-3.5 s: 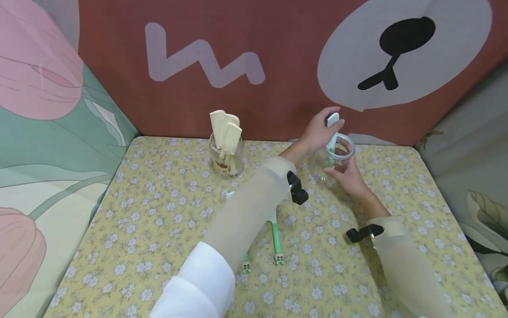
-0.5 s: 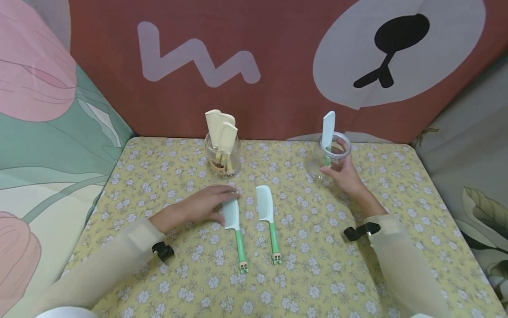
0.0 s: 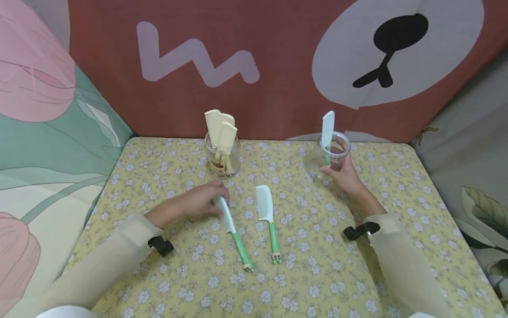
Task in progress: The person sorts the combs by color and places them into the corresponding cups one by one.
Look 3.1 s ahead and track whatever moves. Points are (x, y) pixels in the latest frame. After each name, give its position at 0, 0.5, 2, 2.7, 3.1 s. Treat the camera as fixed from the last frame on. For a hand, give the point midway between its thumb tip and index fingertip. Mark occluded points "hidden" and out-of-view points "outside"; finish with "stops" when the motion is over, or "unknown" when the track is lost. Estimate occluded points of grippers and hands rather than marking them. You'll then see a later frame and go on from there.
pale blue comb with green handle: (232, 229) (231, 219) (249, 192) (285, 157) (314, 137)
left hand: (228, 213) (226, 193) (258, 162) (299, 124) (333, 100)

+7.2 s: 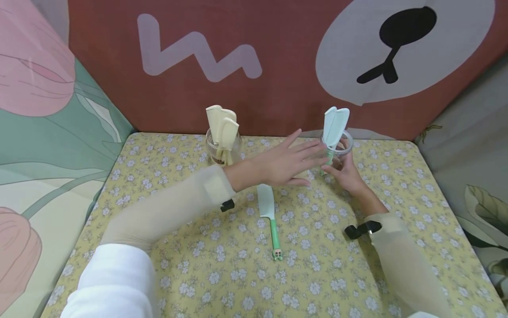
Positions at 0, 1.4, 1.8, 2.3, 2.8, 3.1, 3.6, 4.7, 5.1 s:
pale blue comb with green handle: (271, 217) (271, 217) (272, 216) (272, 213) (275, 203) (277, 202) (277, 204) (306, 151) (329, 126)
left hand: (321, 172) (272, 200) (268, 202) (269, 194) (278, 179) (282, 174) (286, 174) (318, 115) (342, 87)

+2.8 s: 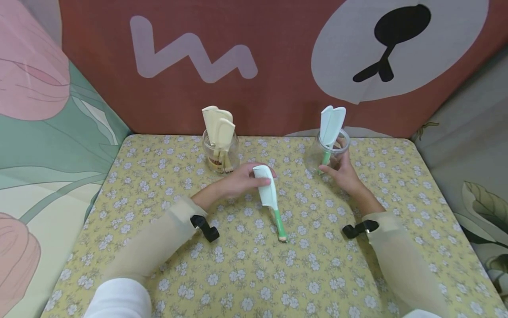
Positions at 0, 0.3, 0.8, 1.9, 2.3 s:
pale blue comb with green handle: (272, 203) (274, 203) (274, 204) (301, 151) (324, 126)
left hand: (275, 180) (279, 174) (283, 174) (314, 114) (337, 86)

